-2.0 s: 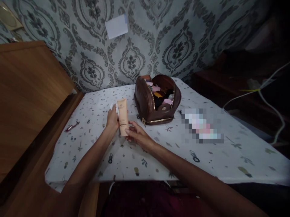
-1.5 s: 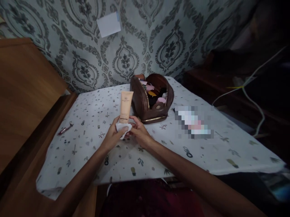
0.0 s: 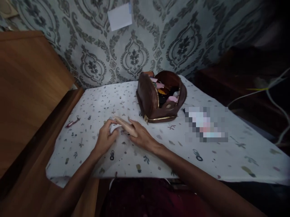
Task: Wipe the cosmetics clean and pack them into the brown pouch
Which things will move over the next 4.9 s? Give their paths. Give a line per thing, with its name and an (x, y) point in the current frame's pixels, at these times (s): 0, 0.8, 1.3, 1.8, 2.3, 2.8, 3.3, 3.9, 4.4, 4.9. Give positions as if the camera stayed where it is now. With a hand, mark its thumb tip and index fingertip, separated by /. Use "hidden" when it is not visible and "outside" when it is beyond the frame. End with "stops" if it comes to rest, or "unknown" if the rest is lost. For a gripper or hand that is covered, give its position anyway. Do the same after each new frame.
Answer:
beige cosmetic tube: (126, 126) (125, 128) (124, 131) (122, 128) (118, 126) (123, 125) (121, 115) (125, 110) (138, 106) (161, 97)
crumpled white wipe: (114, 127) (113, 122) (118, 125) (112, 122) (130, 130) (111, 117) (128, 122) (116, 105) (125, 95) (145, 104)
left hand: (117, 129)/(117, 125) (111, 124)/(117, 120) (117, 125)/(121, 123) (110, 122)/(113, 119) (126, 134)/(133, 126) (109, 120)/(113, 112) (125, 127)/(130, 115) (117, 99)/(121, 101) (135, 92)/(133, 98) (153, 105)/(148, 113)
right hand: (129, 136)/(127, 120) (132, 135)/(131, 130) (130, 137)/(129, 132) (134, 134)/(129, 129) (132, 132)/(131, 128) (128, 127)/(131, 129) (133, 121)/(133, 122) (137, 118)/(131, 122) (147, 122)/(137, 119) (171, 112)/(161, 113)

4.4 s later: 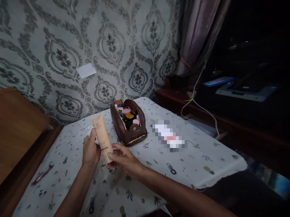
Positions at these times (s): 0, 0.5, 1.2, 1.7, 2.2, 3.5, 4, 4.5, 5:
beige cosmetic tube: (103, 138) (120, 126) (138, 106) (129, 114) (128, 114) stops
crumpled white wipe: (91, 131) (111, 134) (112, 141) (111, 143) (117, 146) (119, 147) (118, 147) (114, 145) (80, 150)
left hand: (97, 127)/(102, 130) (117, 133)/(117, 141) (116, 139)/(120, 143) (114, 140)/(118, 144) (120, 144)/(123, 148) (121, 145)/(124, 151) (121, 144)/(123, 150) (116, 142)/(119, 146) (83, 151)/(82, 155)
right hand: (108, 153)/(106, 150) (124, 140)/(123, 140) (141, 111)/(141, 117) (126, 113)/(131, 115) (125, 117)/(127, 117) (124, 115)/(127, 113) (124, 118)/(128, 116) unknown

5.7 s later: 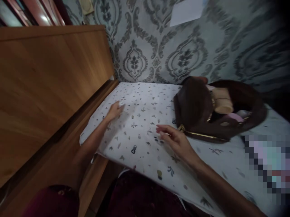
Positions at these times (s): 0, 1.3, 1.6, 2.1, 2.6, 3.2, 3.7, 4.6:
crumpled white wipe: (121, 105) (168, 125) (174, 128) (169, 123) (167, 122) (163, 120) (167, 127) (163, 127)
left hand: (124, 107)/(122, 109) (171, 121)/(175, 120) (175, 127)/(180, 125) (172, 121)/(172, 121) (171, 120)/(174, 118) (167, 115)/(169, 114) (172, 123)/(174, 124) (171, 124)/(169, 124)
right hand: (159, 131)/(155, 127) (179, 125)/(172, 124) (184, 124)/(177, 123) (177, 126)/(172, 121) (175, 126)/(172, 122) (174, 130)/(168, 121) (176, 127)/(172, 125) (181, 127)/(175, 119)

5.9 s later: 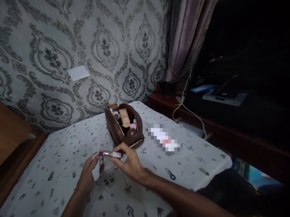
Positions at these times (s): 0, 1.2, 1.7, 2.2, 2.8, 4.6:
pink lip gloss tube: (110, 154) (132, 104) hidden hidden hidden hidden
left hand: (100, 154)/(103, 162) (122, 117)/(126, 117) (123, 120)/(128, 119) (122, 119)/(127, 119) (120, 118)/(125, 118) (129, 126)/(126, 119)
right hand: (111, 157)/(115, 154) (127, 106)/(130, 107) (125, 109)/(125, 108) (125, 110)/(126, 109) (129, 112)/(126, 112) (129, 108)/(128, 104)

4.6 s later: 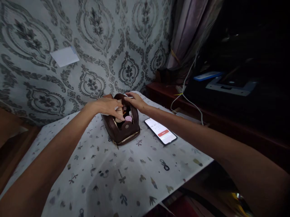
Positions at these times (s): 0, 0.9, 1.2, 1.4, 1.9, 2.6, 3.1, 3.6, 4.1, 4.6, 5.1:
beige cosmetic tube: (119, 116) (119, 113) (119, 113) (119, 113) (119, 113) (119, 113) (119, 113) (119, 113) (119, 113) (118, 111) (117, 109)
crumpled white wipe: hidden hidden hidden hidden hidden (120, 106) (107, 118) (96, 128) (86, 137) stops
left hand: (124, 119)/(121, 111) (126, 105)/(124, 100) unknown

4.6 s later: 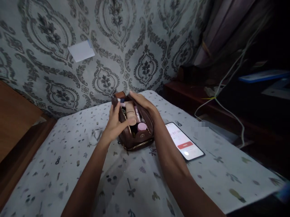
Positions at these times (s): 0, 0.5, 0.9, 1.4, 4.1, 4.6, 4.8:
left hand: (131, 116)/(119, 102) (135, 117)/(129, 108) (146, 128)/(130, 109) (142, 125)/(129, 107) (136, 130)/(130, 106) (118, 108)/(115, 100) (118, 108)/(115, 100)
right hand: (127, 90)/(124, 98) (127, 92)/(125, 98) (127, 93)/(126, 97) (127, 94)/(127, 94) (129, 114)/(132, 105) (129, 114)/(129, 108) (129, 114)/(128, 109)

